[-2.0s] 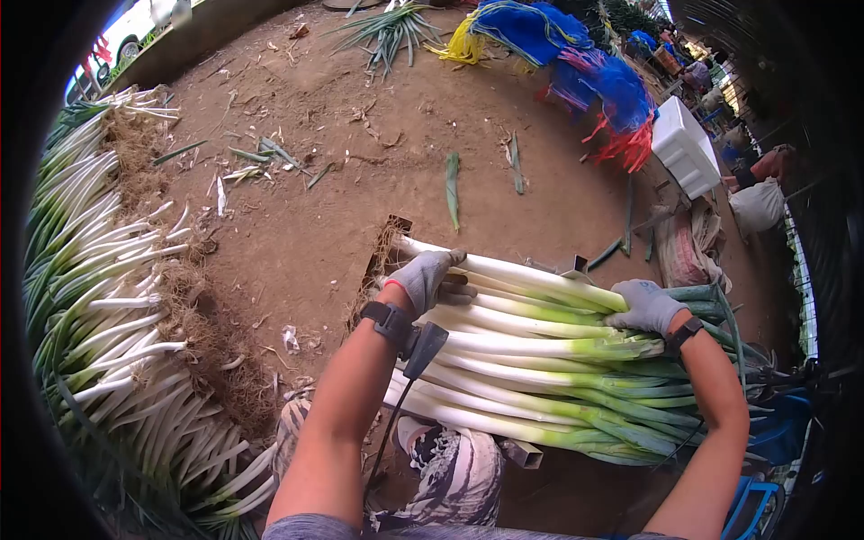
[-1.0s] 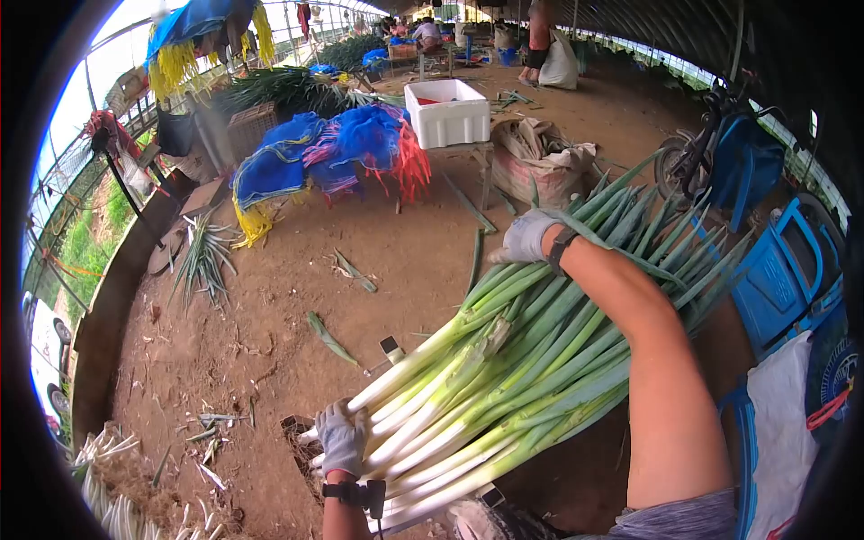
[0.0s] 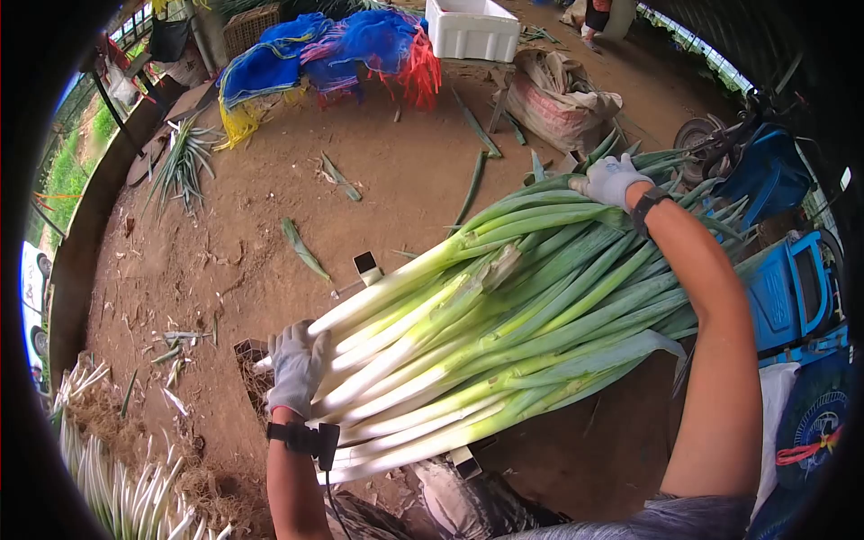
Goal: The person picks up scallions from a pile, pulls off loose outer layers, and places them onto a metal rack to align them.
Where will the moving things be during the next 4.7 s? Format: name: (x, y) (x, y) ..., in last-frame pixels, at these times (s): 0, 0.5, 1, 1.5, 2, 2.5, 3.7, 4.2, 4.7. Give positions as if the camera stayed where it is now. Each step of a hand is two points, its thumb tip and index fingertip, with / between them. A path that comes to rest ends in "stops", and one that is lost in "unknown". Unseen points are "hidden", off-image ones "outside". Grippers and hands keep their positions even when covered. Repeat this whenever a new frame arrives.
long scallion with thick white stalk: (443, 255) (405, 288) (374, 324) (374, 324) (374, 324) (374, 324) hidden hidden hidden
scallion with a ragged torn leaf: (439, 313) (439, 313) (421, 339) (399, 294) (413, 297) (389, 313) hidden hidden hidden
left hand: (324, 337)/(309, 324) (303, 371)/(281, 339) (316, 441)/(301, 427) (301, 371)/(293, 353) (300, 374)/(298, 351) (272, 432)/(255, 410) outside outside outside
right hand: (576, 186)/(594, 175) (566, 158)/(572, 142) (473, 332)/(446, 313) (438, 291)/(413, 272) (448, 291)/(425, 276) (421, 299)/(395, 275) (425, 418)/(417, 395) (418, 440)/(412, 419) (411, 453)/(412, 434)

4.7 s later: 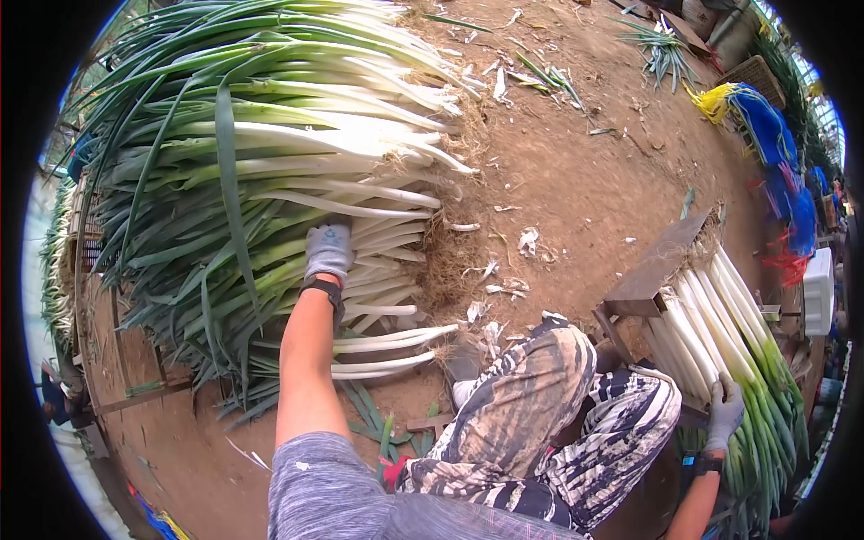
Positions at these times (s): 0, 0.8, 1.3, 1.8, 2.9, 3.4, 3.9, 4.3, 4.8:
small bunch of scallions with roots: (304, 247) (365, 403) (465, 479) (479, 511) (495, 507) outside (466, 451) (463, 421) outside
left hand: (351, 256)/(344, 235) (395, 416)/(379, 397) (467, 480)/(457, 447) (487, 501)/(494, 466) (497, 471)/(504, 445) (494, 481)/(502, 457) (494, 455)/(500, 423) (488, 423)/(488, 392) (511, 521)/(533, 475)
right hand: (718, 384)/(721, 378) (653, 438)/(669, 396) (618, 433)/(594, 393) (587, 465)/(581, 414) (591, 475)/(621, 445) outside/(634, 454) (776, 160)/(777, 135) (533, 436)/(520, 354) outside/(440, 447)

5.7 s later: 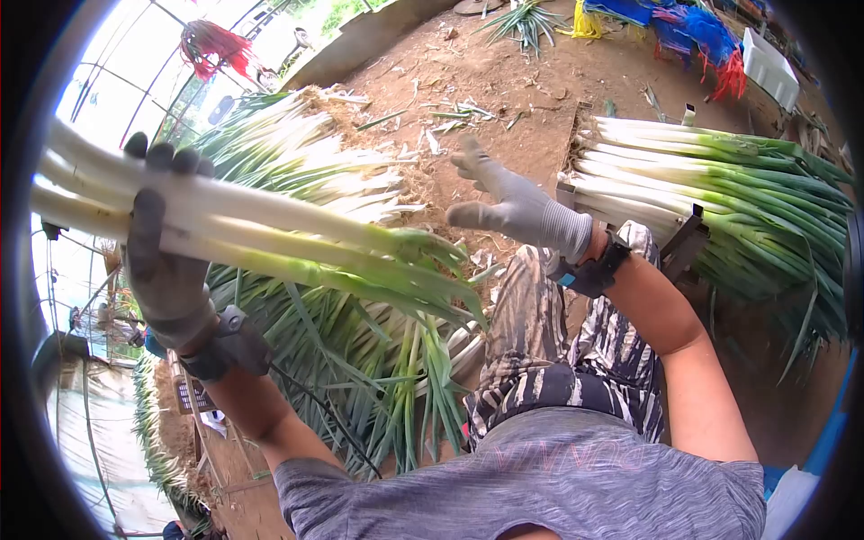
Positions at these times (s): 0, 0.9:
small bunch of scallions with roots: (263, 232) outside

